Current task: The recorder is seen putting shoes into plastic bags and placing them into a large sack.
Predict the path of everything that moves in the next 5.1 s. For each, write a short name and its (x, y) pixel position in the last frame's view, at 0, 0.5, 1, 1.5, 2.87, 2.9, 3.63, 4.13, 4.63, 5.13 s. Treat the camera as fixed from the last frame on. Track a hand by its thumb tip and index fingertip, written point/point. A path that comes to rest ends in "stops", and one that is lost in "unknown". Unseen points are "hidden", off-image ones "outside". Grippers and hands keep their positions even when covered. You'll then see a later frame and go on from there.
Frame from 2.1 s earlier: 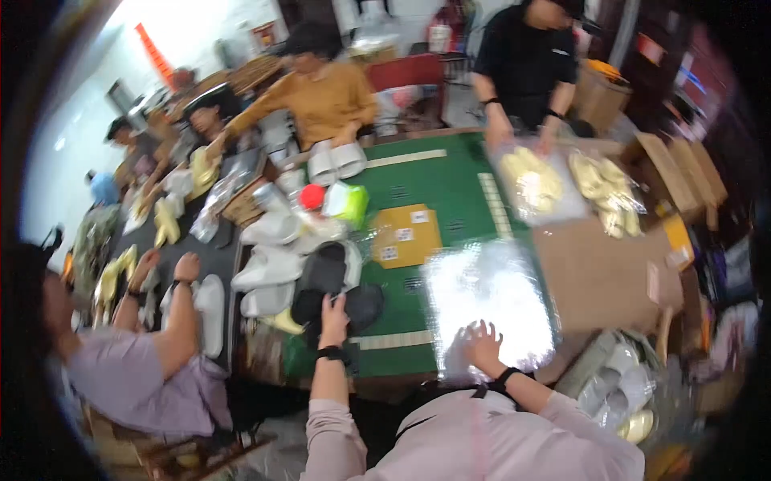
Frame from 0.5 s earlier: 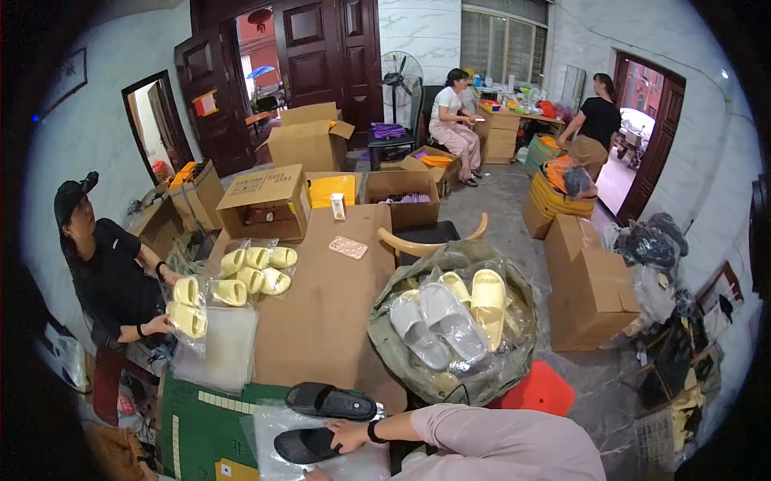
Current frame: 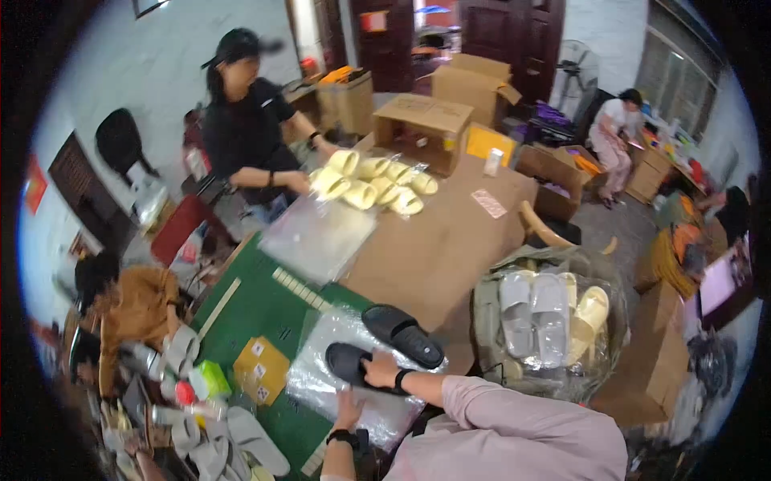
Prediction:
black slipper: (357, 366) (362, 369) (369, 366) (370, 354) (382, 370) (381, 370) (376, 374) stops
left hand: (366, 401)/(349, 385) (372, 404)/(369, 394) (392, 400)/(383, 390) (413, 407)/(397, 393) (391, 413)/(384, 407) (384, 422)/(380, 416) outside (406, 461)/(398, 462) (418, 477)/(414, 478) (437, 463)/(436, 463)
right hand: (367, 374)/(366, 362) (375, 372)/(372, 356) (401, 366)/(393, 352) (385, 350)/(383, 335) (390, 347)/(380, 333) (391, 346)/(380, 332) (402, 321)/(402, 320) (431, 266)/(430, 257) (424, 235)/(426, 240) (395, 369)/(402, 371)

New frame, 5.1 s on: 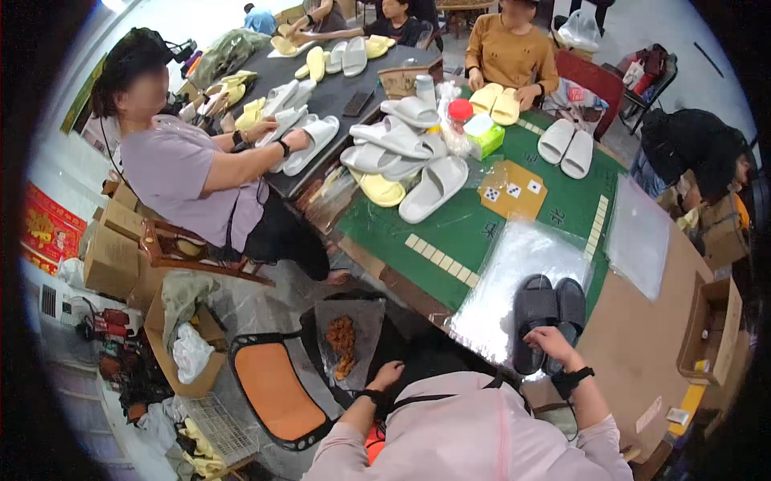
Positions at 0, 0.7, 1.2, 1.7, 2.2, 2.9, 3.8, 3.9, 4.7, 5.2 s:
black chair with orange backrest: (277, 390) (277, 390) (271, 391) (273, 386) (267, 381) (272, 361) (271, 352) (262, 359) (273, 359) (257, 368)
left hand: (403, 364)/(401, 362) (341, 398)/(325, 410) (292, 430)/(281, 439) (284, 434)/(271, 437) (274, 433)/(261, 437) (284, 407)/(271, 416) (308, 380)/(300, 388) (290, 373)/(282, 380) (291, 400)/(282, 409) (285, 396)/(287, 396)
right hand: (531, 334)/(526, 339) (520, 331)/(519, 332) (519, 330)/(519, 331) (506, 339)/(508, 335) (501, 342)/(504, 333) (505, 338)/(507, 332) (498, 338)/(502, 331) (494, 337)/(498, 330) (505, 336)/(509, 329) (521, 323)/(526, 325)

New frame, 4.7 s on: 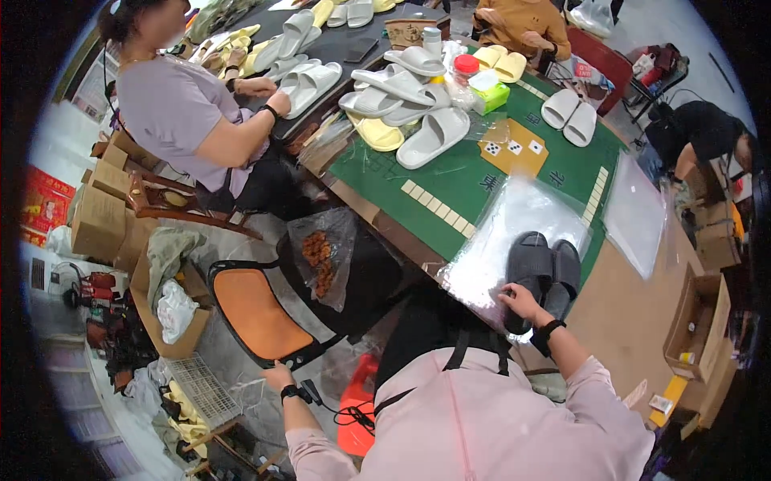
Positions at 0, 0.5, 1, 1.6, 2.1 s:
black slipper: (528, 277) (528, 277) (532, 269) (525, 272) (534, 352)
black slipper: (563, 280) (563, 280) (563, 280) (558, 285) (563, 320)
black chair with orange backrest: (259, 313) (242, 324) (268, 317) hidden hidden
left hand: (276, 358)/(267, 367) (271, 353)/(273, 354) (285, 278)/(278, 268) (465, 291)/(479, 273) (475, 291)/(491, 275)
right hand: (500, 297)/(504, 290) (518, 284)/(522, 287) (508, 271)/(513, 263) (534, 277)/(541, 281) (551, 346)/(557, 333)

